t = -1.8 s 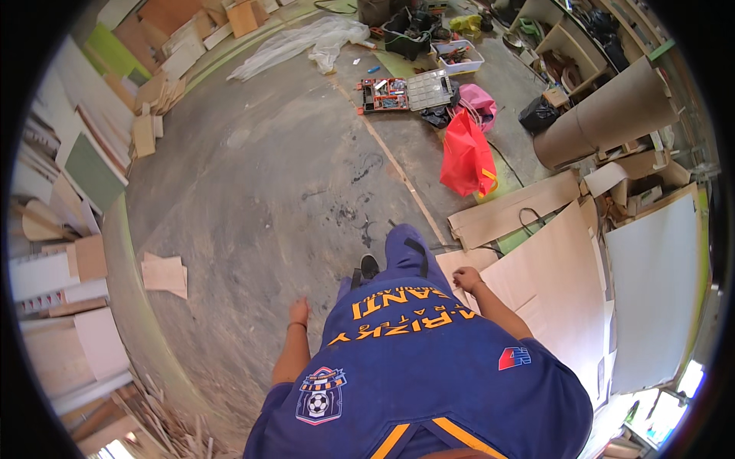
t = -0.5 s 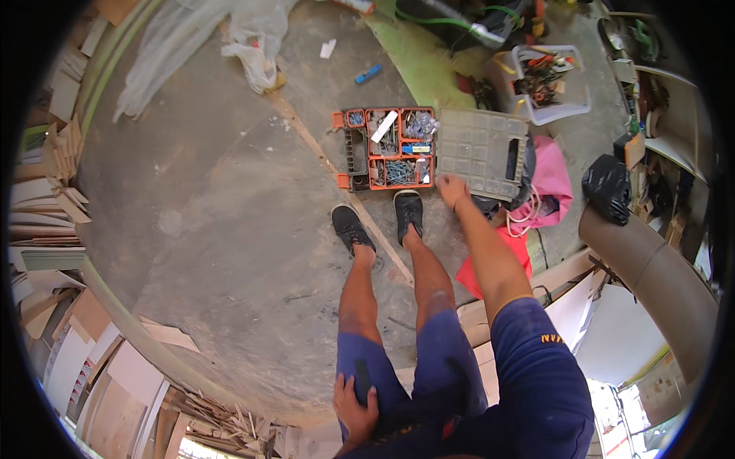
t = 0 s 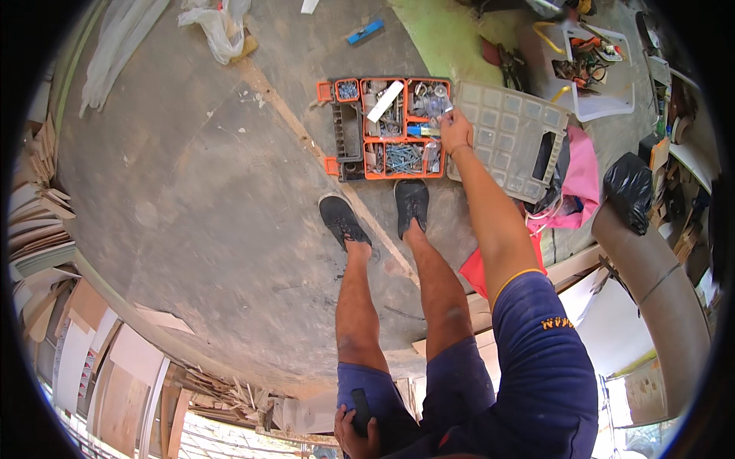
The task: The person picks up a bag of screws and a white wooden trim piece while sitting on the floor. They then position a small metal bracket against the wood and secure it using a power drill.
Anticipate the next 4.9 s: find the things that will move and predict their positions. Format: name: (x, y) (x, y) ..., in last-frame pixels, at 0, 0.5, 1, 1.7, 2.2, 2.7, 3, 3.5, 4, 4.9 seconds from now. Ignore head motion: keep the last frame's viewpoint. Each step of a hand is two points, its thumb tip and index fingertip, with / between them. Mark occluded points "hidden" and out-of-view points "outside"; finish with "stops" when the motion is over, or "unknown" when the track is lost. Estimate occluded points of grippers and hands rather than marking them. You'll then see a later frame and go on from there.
clear plastic bag of screws and fittings: (434, 104) (381, 243) outside outside outside outside outside outside outside (460, 446)
left hand: (374, 421)/(353, 412) (373, 409)/(354, 399) outside outside outside (433, 454)/(422, 454) (408, 452)/(400, 453) (411, 447)/(406, 448) (434, 449)/(429, 449) (464, 437)/(459, 438)
right hand: (438, 118)/(444, 117) (401, 250)/(403, 248) outside outside outside outside outside (408, 456)/(409, 455) (430, 455)/(431, 454) (454, 448)/(457, 447)

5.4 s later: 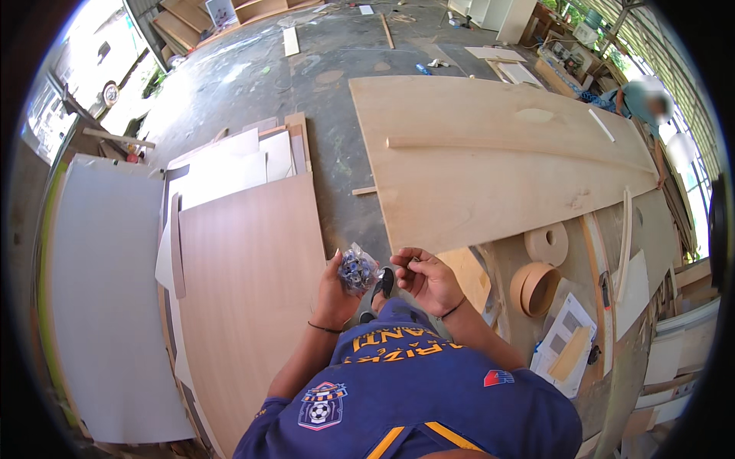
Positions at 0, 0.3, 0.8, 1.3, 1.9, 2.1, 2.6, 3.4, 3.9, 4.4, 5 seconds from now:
clear plastic bag of screws and fittings: (357, 270) (376, 214) (385, 165) (375, 125) (385, 99) (367, 77) (346, 44) (363, 9) outside outside outside
left hand: (337, 251)/(359, 253) (362, 192)/(382, 201) (381, 146)/(393, 158) (376, 117)/(382, 123) (390, 91)/(395, 97) (373, 72)/(376, 77) (349, 41)/(353, 43) (363, 10)/(366, 11) outside outside outside
right hand: (413, 263)/(402, 252) (427, 203)/(419, 193) (445, 189)/(442, 183) (377, 126)/(378, 122) (390, 96)/(395, 93) (373, 72)/(378, 71) (355, 38)/(355, 40) (367, 5)/(367, 6) outside outside outside

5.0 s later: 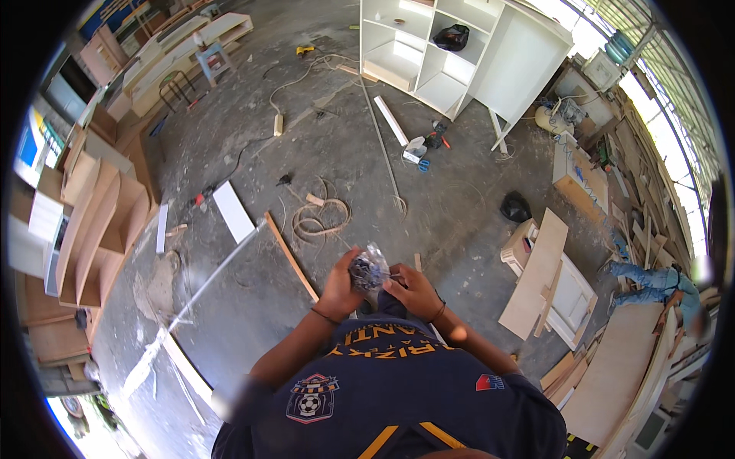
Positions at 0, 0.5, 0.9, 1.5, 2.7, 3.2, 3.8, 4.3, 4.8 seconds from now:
clear plastic bag of screws and fittings: (369, 269) (364, 119) (340, 72) (332, 39) (325, 8) (337, 6) (331, 7) (337, 6) (331, 8)
small white plastic bottle: (378, 16) (378, 16) (378, 16) (378, 16) hidden outside outside stops
left hand: (352, 248)/(371, 254) (358, 107)/(367, 111) (337, 63)/(346, 70) (331, 34)/(336, 37) (326, 6)/(328, 9) (338, 3)/(341, 6) (332, 4)/(336, 7) (339, 2)/(343, 6) (334, 4)/(336, 8)
right hand: (384, 281)/(385, 275) (360, 119)/(366, 117) (335, 69)/(344, 68) (373, 37)/(371, 40) (376, 40)/(382, 42) outside outside (402, 7)/(409, 10) (381, 28)/(382, 33)

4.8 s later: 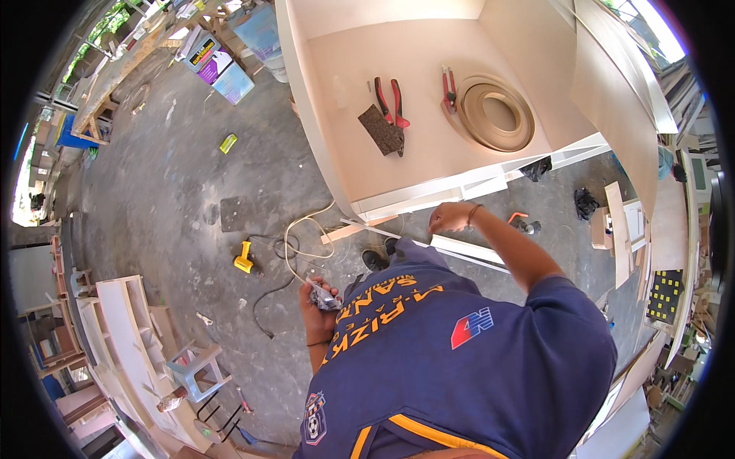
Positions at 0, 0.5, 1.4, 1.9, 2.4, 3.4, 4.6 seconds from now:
clear plastic bag of screws and fittings: (324, 297) (316, 321) (332, 290) (371, 261) (460, 251) (448, 187) hidden
small round reddish-brown tin: hidden hidden (437, 163) (441, 127) (441, 127) (441, 127) hidden
small metal bracket: hidden hidden hidden hidden hidden (549, 227) (428, 272)
left hand: (306, 281)/(321, 278) (300, 303)/(313, 303) (315, 272)/(327, 274) (347, 250)/(365, 247) (443, 233)/(459, 233) (437, 169)/(441, 169) (394, 254)/(414, 252)
right hand: (434, 224)/(438, 225) (425, 165)/(429, 166) (454, 167)/(457, 177) (462, 162)/(447, 162) (474, 255)/(468, 249) (553, 233)/(552, 237) (434, 273)/(434, 269)

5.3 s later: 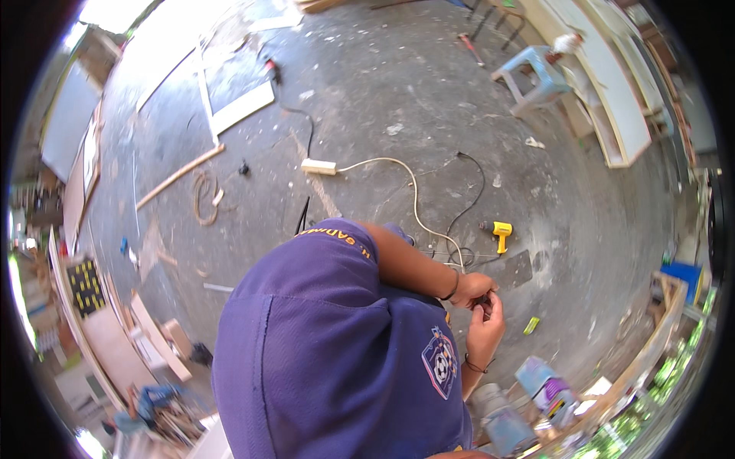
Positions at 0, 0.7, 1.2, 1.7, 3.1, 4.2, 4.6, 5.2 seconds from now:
small metal bracket: (483, 302) (535, 292) (553, 347) (548, 380) hidden hidden hidden hidden
left hand: (496, 288)/(495, 300) (535, 277)/(531, 281) (556, 350)/(553, 351) (551, 383)/(547, 383) (514, 359)/(510, 355) (608, 300)/(606, 302) (600, 304)/(599, 304) (618, 323)/(615, 322)
right hand: (480, 307)/(489, 291) (534, 318)/(540, 310) (528, 398)/(527, 396) (520, 428)/(519, 424) (569, 414)/(569, 409) (614, 385)/(613, 382) (613, 395)/(614, 390) (606, 395)/(603, 401)

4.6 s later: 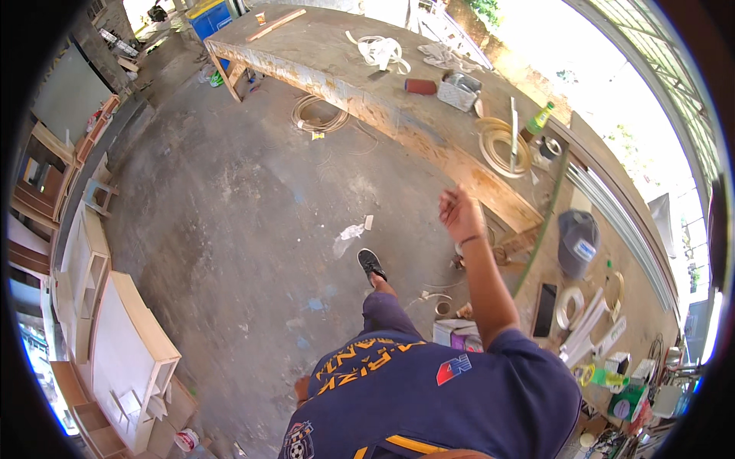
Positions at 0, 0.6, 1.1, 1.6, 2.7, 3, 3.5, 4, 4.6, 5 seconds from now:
small white basket of hardware: (458, 90) (469, 91) hidden hidden (211, 453) outside outside outside outside outside
left hand: (308, 367)/(310, 370) (307, 315)/(310, 317) (346, 339)/(351, 339) (355, 420)/(360, 412) (355, 433)/(356, 430) outside outside outside outside outside
right hand: (460, 183)/(446, 189) (448, 105)/(459, 101) (287, 163)/(291, 161) (238, 266)/(246, 271) (208, 435)/(212, 437) (210, 458)/(214, 458) outside outside outside outside

